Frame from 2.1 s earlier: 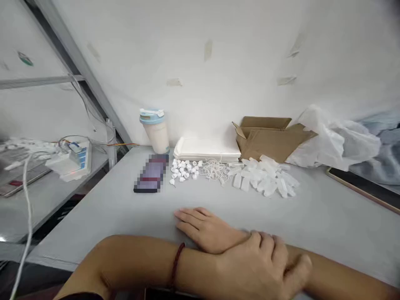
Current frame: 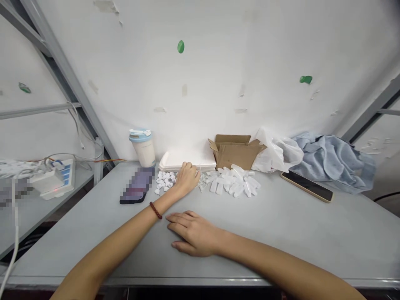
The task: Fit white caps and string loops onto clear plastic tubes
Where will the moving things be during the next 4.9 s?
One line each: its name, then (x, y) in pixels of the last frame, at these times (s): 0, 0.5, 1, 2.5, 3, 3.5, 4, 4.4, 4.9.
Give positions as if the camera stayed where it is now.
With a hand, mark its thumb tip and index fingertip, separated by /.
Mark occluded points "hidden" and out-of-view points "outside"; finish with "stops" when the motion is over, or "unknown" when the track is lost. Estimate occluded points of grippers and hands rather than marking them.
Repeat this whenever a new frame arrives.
clear plastic tube: hidden hidden hidden (212, 180) (207, 187) (204, 191) (203, 194) (203, 194) (201, 201)
white string loop: hidden hidden (192, 170) (199, 186) (198, 187) (199, 187) (200, 189) (202, 191) hidden
left hand: (198, 171)/(197, 171) (198, 169)/(199, 174) (192, 170)/(194, 172) (198, 183)/(198, 187) (199, 183)/(198, 188) (200, 184)/(199, 190) (206, 191)/(206, 197) (203, 191)/(204, 196) (206, 205)/(210, 194)
right hand: (172, 247)/(167, 228) (173, 248)/(167, 229) (173, 248)/(167, 229) (215, 182)/(219, 179) (210, 190)/(213, 185) (204, 198)/(205, 191) (203, 201)/(198, 186) (204, 198)/(198, 190) (204, 193)/(205, 192)

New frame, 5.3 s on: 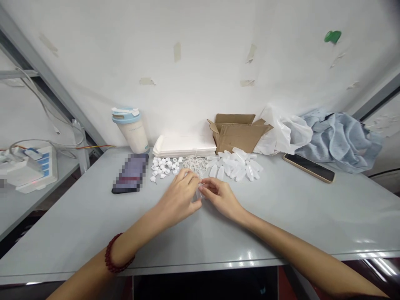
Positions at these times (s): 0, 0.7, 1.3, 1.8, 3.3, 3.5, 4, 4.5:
clear plastic tube: (200, 192) (169, 203) (167, 204) hidden (171, 204) stops
clear plastic tube: hidden hidden hidden hidden (215, 171) (214, 171) (205, 175) (205, 175)
left hand: (199, 195)/(204, 187) (167, 210)/(174, 197) (167, 212)/(176, 197) (183, 192)/(189, 185) (188, 170)/(193, 152) (184, 166)/(189, 152) (196, 169)/(198, 165) (200, 172)/(200, 169)
right hand: (200, 187)/(197, 185) (207, 181)/(203, 184) (215, 172)/(211, 174) (222, 166)/(218, 166) (217, 174)/(210, 170) (216, 174)/(210, 169) (210, 179)/(207, 171) (208, 180)/(206, 174)

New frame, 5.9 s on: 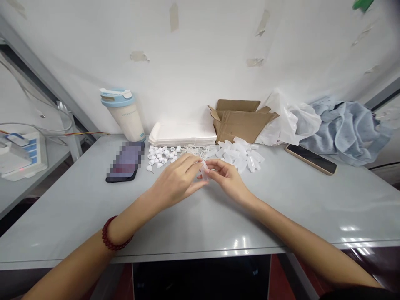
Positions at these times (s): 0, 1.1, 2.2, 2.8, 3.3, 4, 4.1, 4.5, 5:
clear plastic tube: (204, 172) (176, 192) (174, 193) (174, 197) stops
clear plastic tube: hidden hidden hidden hidden hidden (211, 161) (208, 166) (202, 171) (203, 171)
white string loop: (204, 163) (183, 178) hidden hidden hidden (181, 177) hidden hidden hidden
left hand: (206, 179)/(205, 169) (176, 202)/(180, 186) (177, 205)/(181, 186) (194, 171)/(201, 169) (192, 173)/(200, 170) (193, 161)/(196, 159) (194, 162)/(196, 159) (198, 168)/(199, 166) (196, 170)/(199, 171)
right hand: (204, 169)/(202, 165) (211, 168)/(208, 166) (213, 166)/(209, 165) (218, 158)/(206, 151) (218, 159)/(209, 157) (212, 165)/(208, 158) (208, 169)/(206, 163) (203, 176)/(199, 169) (203, 177)/(197, 161)

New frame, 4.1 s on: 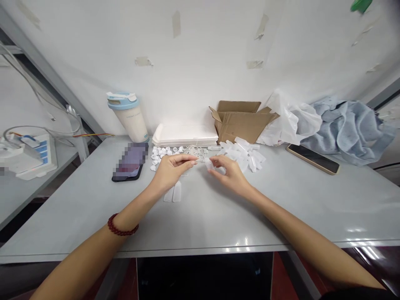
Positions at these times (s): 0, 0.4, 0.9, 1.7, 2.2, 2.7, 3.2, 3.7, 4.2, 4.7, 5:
clear plastic tube: (209, 166) (204, 170) (205, 171) (205, 173) (205, 173) (203, 170) (204, 172) (190, 184) (186, 193) stops
white string loop: (198, 162) (199, 166) (201, 165) (199, 168) (200, 169) (197, 168) (204, 166) (194, 173) (190, 179) (189, 177) (187, 176)
left hand: (197, 162)/(198, 159) (200, 167)/(201, 165) (198, 169)/(201, 171) (200, 167)/(199, 167) (202, 169)/(202, 171) (197, 168)/(200, 170) (206, 183)/(208, 169) (190, 193)/(193, 178) (181, 200)/(189, 189) (189, 193)/(190, 180) (181, 162)/(185, 159)
right hand: (210, 169)/(207, 162) (205, 176)/(201, 169) (205, 176)/(200, 160) (206, 177)/(198, 168) (204, 180)/(199, 167) (204, 177)/(199, 167) (203, 171)/(204, 166) (202, 175)/(203, 167) (203, 175)/(204, 165) (206, 171)/(207, 162) (222, 161)/(217, 159)

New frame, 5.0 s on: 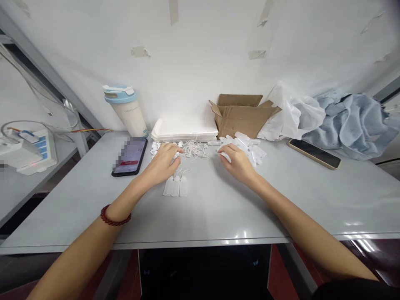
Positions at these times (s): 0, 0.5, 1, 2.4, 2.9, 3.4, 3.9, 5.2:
clear plastic tube: hidden hidden hidden (217, 160) (218, 164) (213, 165) (209, 164) (204, 168)
white string loop: hidden hidden hidden (183, 149) (193, 154) (200, 160) (202, 162) (203, 164)
left hand: (180, 157)/(184, 155) (202, 163)/(205, 161) (189, 148)/(196, 144) (187, 152)/(187, 144) (193, 155)/(196, 145) (199, 163)/(203, 153) (204, 163)/(200, 162) (199, 169)/(204, 160)
right hand: (222, 156)/(216, 154) (224, 157)/(218, 153) (225, 159)/(220, 157) (216, 162)/(211, 156) (210, 163)/(206, 155) (207, 165)/(204, 156) (206, 166)/(204, 161) (203, 169)/(203, 164)

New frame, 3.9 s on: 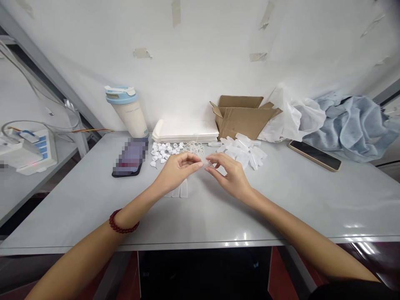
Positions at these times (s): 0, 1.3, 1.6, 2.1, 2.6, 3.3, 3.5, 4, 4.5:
clear plastic tube: (210, 165) (205, 169) (204, 175) (196, 185) (192, 187) stops
white string loop: (203, 163) (204, 165) (205, 167) (198, 175) stops
left hand: (205, 164)/(201, 163) (200, 171)/(205, 161) (208, 182)/(209, 166) (198, 194)/(197, 183) (191, 193)/(193, 182) (191, 175)/(193, 168) (180, 158)/(186, 156) (187, 158)/(191, 157) (198, 161)/(199, 168)
right hand: (207, 167)/(205, 162) (204, 170)/(204, 165) (203, 170)/(203, 166) (201, 182)/(195, 182) (201, 185)/(195, 180) (203, 180)/(198, 176) (210, 170)/(204, 167) (229, 157)/(223, 154) (230, 155)/(222, 152)

